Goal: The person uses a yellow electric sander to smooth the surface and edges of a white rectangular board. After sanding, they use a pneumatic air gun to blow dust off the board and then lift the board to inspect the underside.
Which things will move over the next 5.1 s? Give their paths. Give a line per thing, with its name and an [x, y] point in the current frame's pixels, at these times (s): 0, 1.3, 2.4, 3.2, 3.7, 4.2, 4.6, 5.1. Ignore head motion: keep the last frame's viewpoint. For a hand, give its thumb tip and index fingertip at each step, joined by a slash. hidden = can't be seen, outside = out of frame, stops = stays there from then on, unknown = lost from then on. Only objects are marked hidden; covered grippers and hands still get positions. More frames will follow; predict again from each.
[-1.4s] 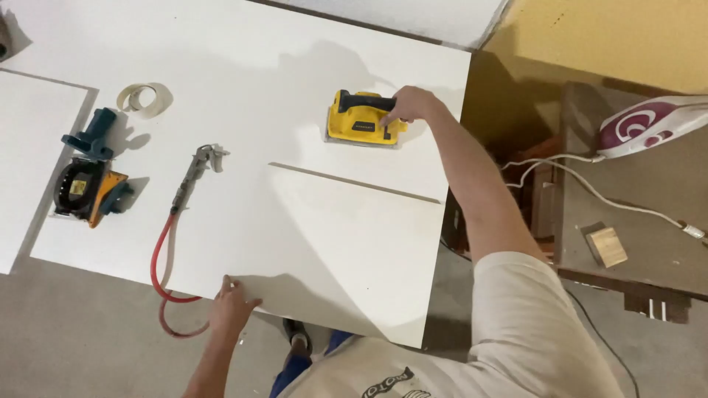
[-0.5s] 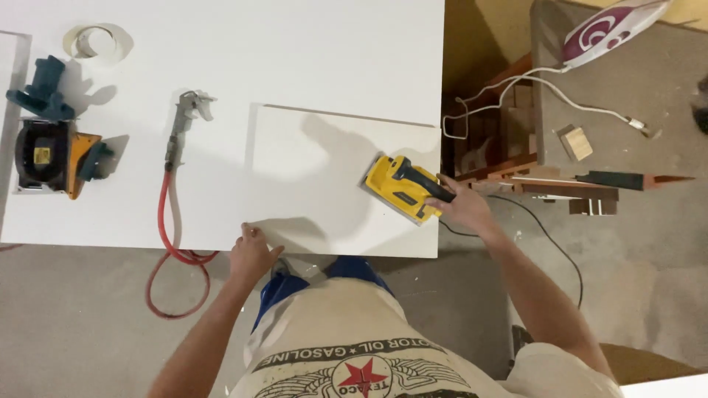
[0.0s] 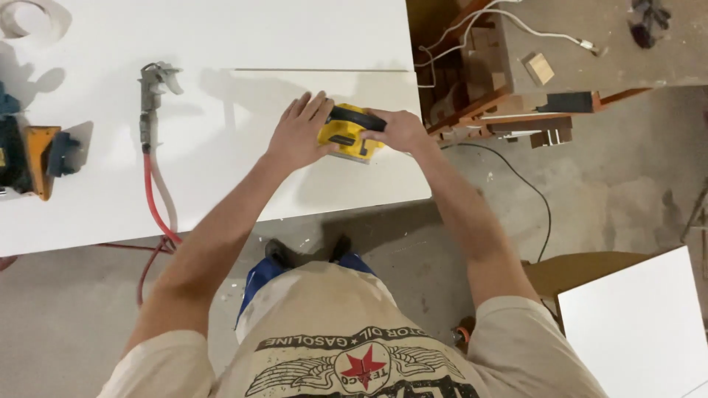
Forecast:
yellow electric sander with black handle: [350, 129] [374, 143] [416, 179] [416, 179] [414, 174] [412, 178] [413, 176] [418, 170]
left hand: [339, 148]/[331, 102] [379, 160]/[354, 128] [420, 196]/[402, 165] [418, 197]/[401, 165] [414, 191]/[395, 159] [414, 198]/[396, 164] [416, 194]/[399, 162] [420, 189]/[402, 156]
right hand: [356, 134]/[365, 112] [383, 139]/[398, 136] [425, 179]/[444, 174] [426, 179]/[441, 174] [423, 174]/[445, 169] [423, 180]/[439, 174] [423, 177]/[443, 172] [427, 171]/[447, 166]

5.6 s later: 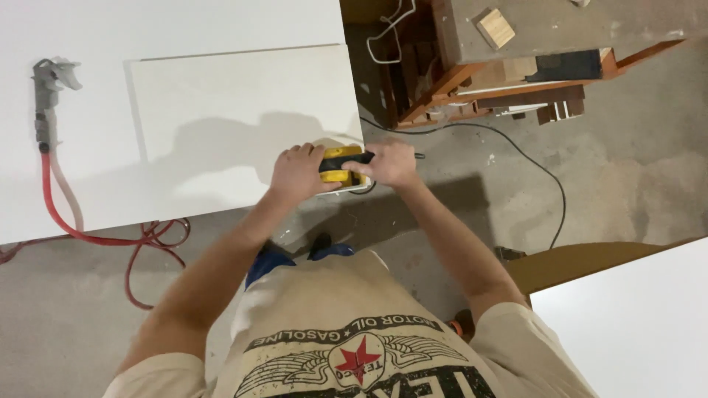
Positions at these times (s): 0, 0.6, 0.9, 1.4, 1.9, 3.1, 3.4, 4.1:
yellow electric sander with black handle: [336, 166] [335, 160] [331, 160] [324, 161] [307, 163] [256, 174] [242, 179] [219, 183]
left hand: [340, 187]/[322, 151] [339, 182]/[319, 146] [337, 181]/[317, 145] [329, 182]/[308, 147] [315, 183]/[293, 147] [267, 193]/[244, 156] [252, 198]/[227, 160] [232, 203]/[207, 166]
right hand: [346, 167]/[372, 162] [344, 162]/[372, 155] [339, 160]/[366, 152] [334, 162]/[357, 150] [316, 160]/[343, 151] [263, 172]/[296, 164] [246, 178]/[282, 169] [224, 180]/[255, 172]

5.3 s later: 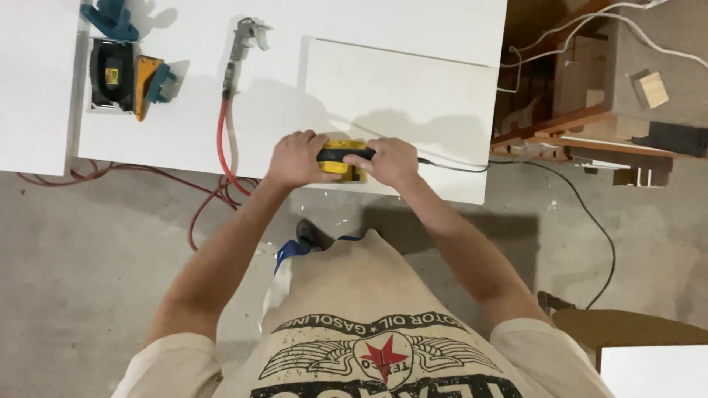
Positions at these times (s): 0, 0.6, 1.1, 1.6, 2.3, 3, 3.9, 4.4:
yellow electric sander with black handle: [336, 159] [351, 165] [341, 162] [348, 156] [364, 131] [362, 68] [351, 56] [349, 51]
left hand: [341, 179]/[325, 140] [359, 186]/[343, 146] [344, 182]/[333, 141] [336, 138]/[326, 139] [356, 109]/[351, 116] [360, 31]/[351, 45] [343, 16]/[336, 33] [344, 11]/[336, 26]
right hand: [345, 159]/[371, 160] [362, 165]/[385, 163] [353, 161]/[376, 160] [355, 153]/[377, 153] [379, 134]/[403, 140] [379, 58]/[403, 72] [361, 41]/[388, 60] [362, 35]/[387, 54]

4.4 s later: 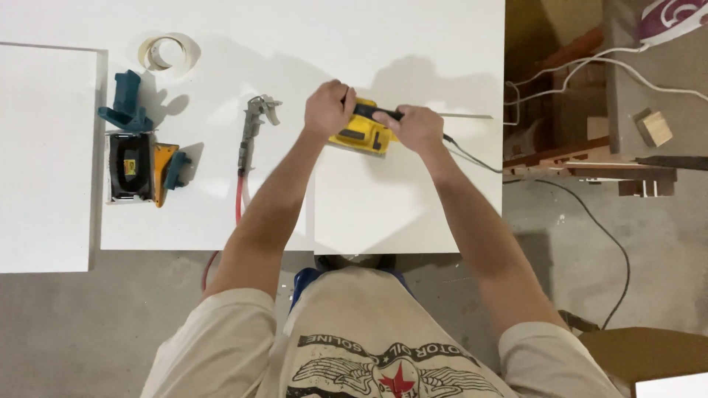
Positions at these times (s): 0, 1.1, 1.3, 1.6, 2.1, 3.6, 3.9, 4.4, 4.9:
yellow electric sander with black handle: [361, 126] [363, 154] [364, 194] [364, 155] [361, 170] [396, 191] [440, 176] [394, 145] [452, 142]
left hand: [353, 91]/[345, 102] [350, 128]/[344, 136] [351, 179]/[348, 183] [351, 130]/[347, 136] [345, 145]/[340, 153] [383, 168]/[377, 174] [436, 141]/[426, 148] [377, 112]/[372, 123] [462, 113]/[452, 125]
right hand: [374, 115]/[398, 124] [376, 149]/[398, 154] [381, 200]/[401, 198] [380, 151]/[400, 153] [373, 166]/[394, 169] [410, 195]/[429, 193] [460, 177]/[473, 180] [412, 142]/[425, 145] [481, 136]/[496, 140]

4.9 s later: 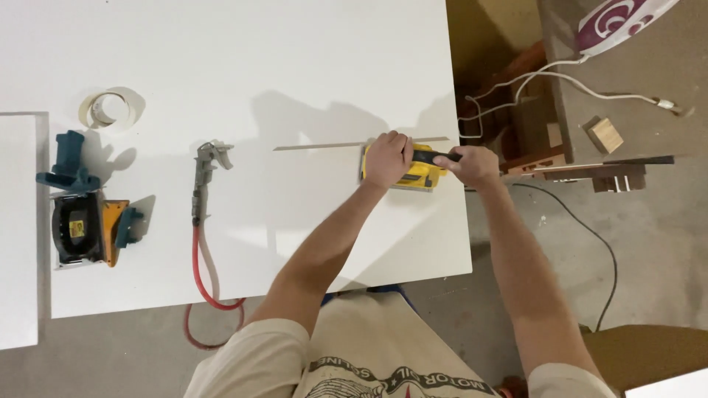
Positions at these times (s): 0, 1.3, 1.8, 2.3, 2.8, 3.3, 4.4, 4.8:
yellow electric sander with black handle: [406, 167] [354, 160] [305, 159] [405, 152] [378, 155] [442, 155] [442, 162] [453, 159]
left hand: [409, 140]/[402, 151] [339, 133]/[336, 142] [277, 132]/[278, 147] [395, 125]/[389, 135] [354, 127]/[351, 137] [427, 128]/[420, 142] [421, 138]/[414, 148] [431, 136]/[425, 147]
right hand: [434, 159]/[451, 160] [369, 151]/[389, 151] [315, 149]/[339, 149] [428, 129]/[442, 143] [397, 128]/[405, 146] [467, 127]/[470, 147] [471, 142]/[473, 158] [484, 138]/[485, 155]

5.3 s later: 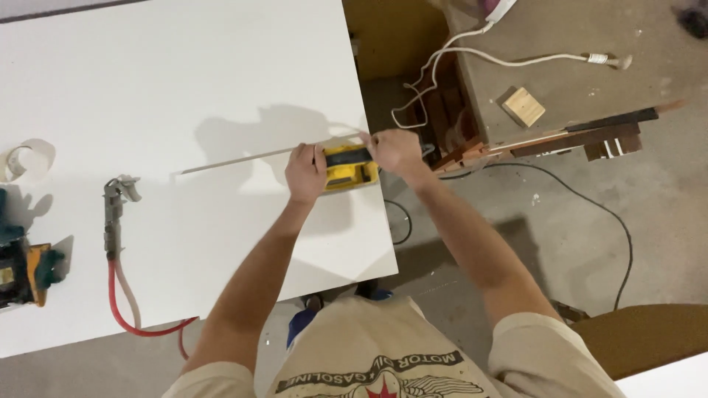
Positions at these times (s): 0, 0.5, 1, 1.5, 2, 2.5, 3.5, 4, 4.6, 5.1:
yellow electric sander with black handle: [345, 167] [337, 171] [331, 166] [327, 170] [330, 173] [349, 180] [359, 219] [356, 224] [359, 226] [376, 252]
left hand: [317, 146]/[318, 158] [311, 151]/[311, 160] [305, 144]/[303, 154] [300, 147]/[297, 159] [301, 149]/[301, 160] [321, 159]/[320, 170] [336, 202]/[334, 212] [334, 204]/[329, 212] [334, 207]/[330, 217] [353, 236]/[349, 245]
right hand: [366, 142]/[378, 154] [359, 146]/[370, 160] [354, 141]/[369, 156] [347, 149]/[363, 163] [350, 147]/[367, 160] [370, 148]/[386, 166] [384, 199]/[397, 205] [382, 210]/[399, 221] [381, 204]/[396, 214] [402, 231]/[412, 238]

